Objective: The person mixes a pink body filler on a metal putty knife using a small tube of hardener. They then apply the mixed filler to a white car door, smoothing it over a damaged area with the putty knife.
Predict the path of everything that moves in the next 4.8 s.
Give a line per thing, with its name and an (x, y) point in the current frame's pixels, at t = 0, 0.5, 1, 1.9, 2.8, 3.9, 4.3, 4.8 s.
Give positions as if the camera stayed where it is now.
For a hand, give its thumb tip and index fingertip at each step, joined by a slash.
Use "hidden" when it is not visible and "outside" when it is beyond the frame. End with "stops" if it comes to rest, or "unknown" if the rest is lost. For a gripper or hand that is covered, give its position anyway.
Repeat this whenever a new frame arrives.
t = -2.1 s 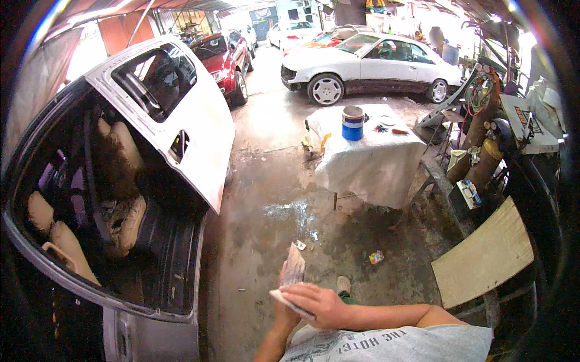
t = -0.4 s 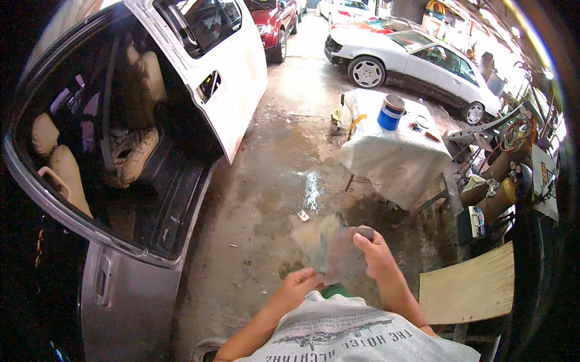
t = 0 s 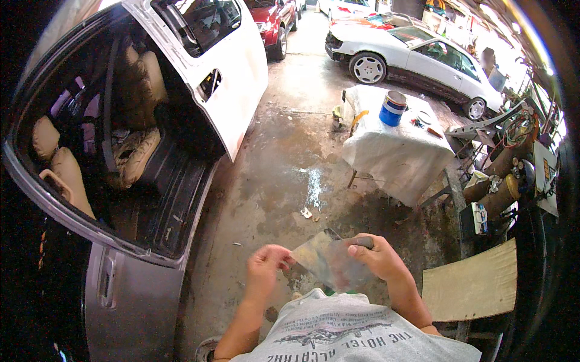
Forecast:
dark stained metal putty knife: (311, 252) (325, 233) (313, 267) (340, 177) (368, 126) (333, 113) (339, 114) (331, 104)
lighter metal putty knife: (343, 264) (354, 253) (334, 267) (423, 147) (372, 110) (345, 109) stops
left hand: (279, 246)/(288, 248) (292, 309)/(294, 312) (310, 262)/(315, 260) (337, 180)/(334, 175) (364, 119)/(365, 125) (333, 107)/(331, 115) (341, 109)/(334, 114) (330, 101)/(323, 105)
right hand: (351, 249)/(348, 249) (360, 242)/(357, 242) (333, 269)/(329, 267) (431, 152)/(422, 143) (383, 114)/(382, 115) (378, 123)/(383, 122) (343, 95)/(343, 98) (377, 116)/(379, 113)

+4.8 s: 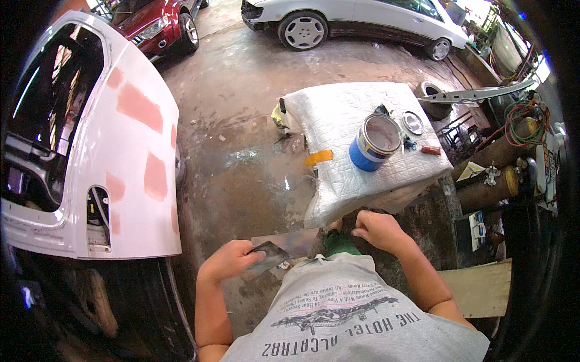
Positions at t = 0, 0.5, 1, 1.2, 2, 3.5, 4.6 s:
dark stained metal putty knife: (268, 255) (290, 251) (298, 257) (284, 249) (319, 217) (334, 129) (306, 94)
lighter metal putty knife: (292, 243) (305, 245) (306, 253) (309, 241) (322, 174) (402, 135) (346, 122)
left hand: (265, 256)/(255, 258) (284, 254)/(287, 248) (295, 260)/(294, 255) (277, 253)/(275, 250) (308, 203)/(315, 206) (329, 128)/(341, 128) (305, 98)/(324, 90)
right hand: (357, 234)/(358, 220) (321, 250)/(323, 243) (316, 256)/(317, 253) (342, 238)/(345, 235) (369, 193)/(353, 193) (410, 138)/(400, 137) (361, 127)/(344, 142)

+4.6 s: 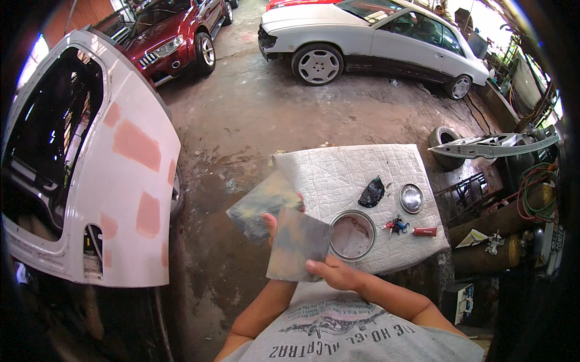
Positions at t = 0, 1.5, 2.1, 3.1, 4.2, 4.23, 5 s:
dark stained metal putty knife: (261, 205) (254, 235) (260, 238) (280, 240) (355, 230) (354, 230) (342, 229)
lighter metal putty knife: (298, 245) (355, 231) (359, 237) (348, 243) (386, 251) (382, 250) (370, 235)
left hand: (256, 213)/(285, 196) (247, 238)/(246, 234) (251, 240)/(254, 233) (272, 238)/(276, 231) (348, 218)/(357, 219) (349, 219)/(357, 220) (329, 217)/(340, 217)
right hand: (308, 260)/(295, 262) (362, 234)/(366, 231) (361, 232)/(364, 232) (353, 234)/(352, 231) (395, 247)/(393, 234) (389, 249)/(387, 234) (378, 251)/(372, 232)

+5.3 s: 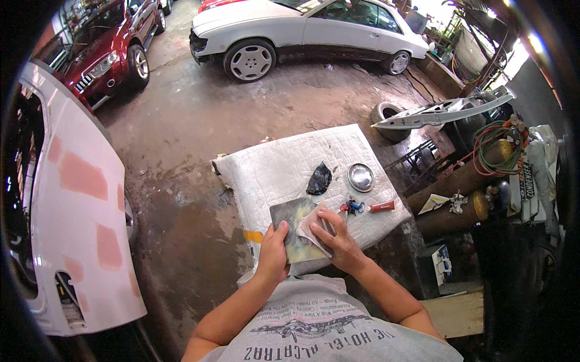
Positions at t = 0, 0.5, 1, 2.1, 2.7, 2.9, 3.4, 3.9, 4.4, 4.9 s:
dark stained metal putty knife: (295, 231) (300, 231) (257, 224) (283, 214) (287, 206) (280, 205) (277, 208) (273, 233) (275, 229) (314, 233)
lighter metal putty knife: (316, 231) (335, 224) (319, 246) (323, 228) (314, 202) (306, 225) (331, 231) (318, 225) (331, 201) (305, 193)
left hand: (285, 222)/(292, 216) (283, 224)/(296, 219) (243, 200)/(255, 217) (267, 213)/(271, 204) (280, 212)/(281, 203) (274, 212)/(274, 207) (263, 206)/(270, 200) (253, 231)/(259, 222) (255, 228)/(263, 220) (297, 229)/(303, 221)
right hand: (319, 246)/(312, 228) (334, 242)/(327, 229) (329, 238)/(314, 232) (321, 240)/(315, 215) (326, 218)/(308, 210) (316, 240)/(300, 235) (325, 255)/(319, 240) (333, 238)/(318, 222) (343, 206)/(332, 191) (324, 196)/(303, 196)

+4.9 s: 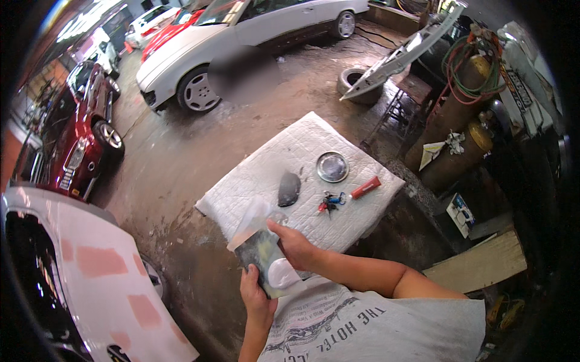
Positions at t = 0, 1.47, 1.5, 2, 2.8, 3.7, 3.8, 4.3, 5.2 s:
dark stained metal putty knife: (268, 262) (289, 353) (291, 357) outside outside outside outside outside outside
lighter metal putty knife: (251, 224) (254, 345) (256, 350) outside outside outside outside outside outside
red hardener tube: (365, 188) (315, 244) (310, 271) outside outside outside outside outside outside
left hand: (248, 265)/(255, 254) outside/(278, 356) outside/(280, 360) outside outside outside outside unknown
right hand: (270, 221)/(252, 227) (322, 227)/(305, 228) (315, 254)/(299, 253) outside outside outside outside outside outside

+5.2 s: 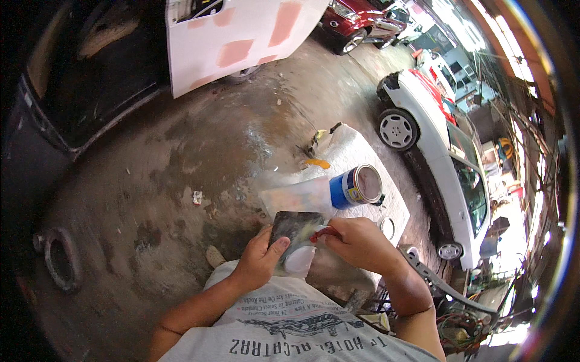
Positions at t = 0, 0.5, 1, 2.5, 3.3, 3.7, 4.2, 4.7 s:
dark stained metal putty knife: (295, 243) (312, 220) (338, 188) (247, 138) (208, 64) (208, 59) (201, 97) (206, 90)
lighter metal putty knife: (295, 198) (322, 184) (353, 159) (291, 104) (225, 80) (228, 92) (248, 89) (236, 73)
red hardener tube: (326, 234) (435, 224) (389, 261) (376, 247) stops
left hand: (284, 237)/(290, 231) (302, 211)/(304, 206) (341, 175)/(331, 170) (232, 127)/(239, 130) (201, 65)/(203, 73) (202, 58)/(202, 64) (189, 91)/(193, 91) (199, 82)/(205, 86)
right hand: (326, 239)/(330, 234) (412, 226)/(405, 225) (380, 270)/(378, 268) (308, 105)/(297, 102) (228, 101)/(212, 84) (232, 112)/(221, 95) (248, 109)/(234, 92) (239, 96)/(223, 83)

